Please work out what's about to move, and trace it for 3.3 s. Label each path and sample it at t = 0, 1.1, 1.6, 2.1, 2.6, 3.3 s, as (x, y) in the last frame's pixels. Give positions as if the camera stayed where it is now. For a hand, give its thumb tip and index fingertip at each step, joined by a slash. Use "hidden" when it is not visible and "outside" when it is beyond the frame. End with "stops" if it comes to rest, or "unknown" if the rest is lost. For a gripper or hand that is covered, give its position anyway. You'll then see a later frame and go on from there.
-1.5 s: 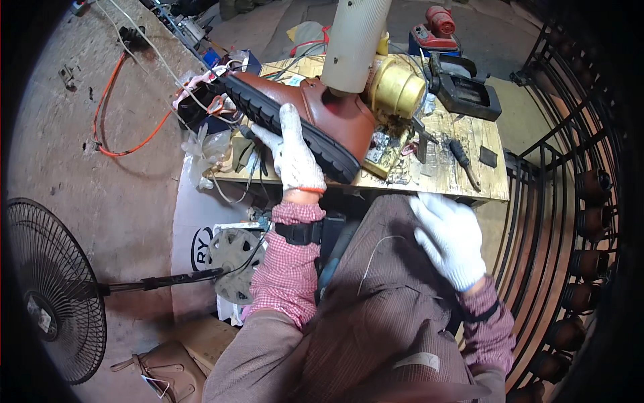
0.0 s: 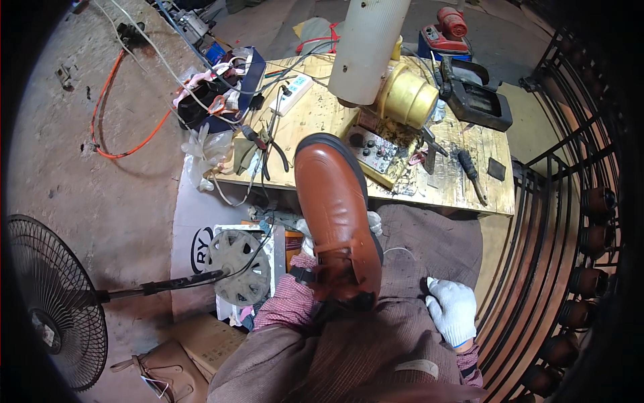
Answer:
brown leather shoe with black sole: hidden hidden hidden hidden (353, 212) (319, 174)
left hand: (324, 218)/(353, 215) (452, 304)/(499, 203) (456, 216)/(458, 191) (435, 237)/(456, 215) (331, 213)/(360, 210) (286, 190)/(323, 177)

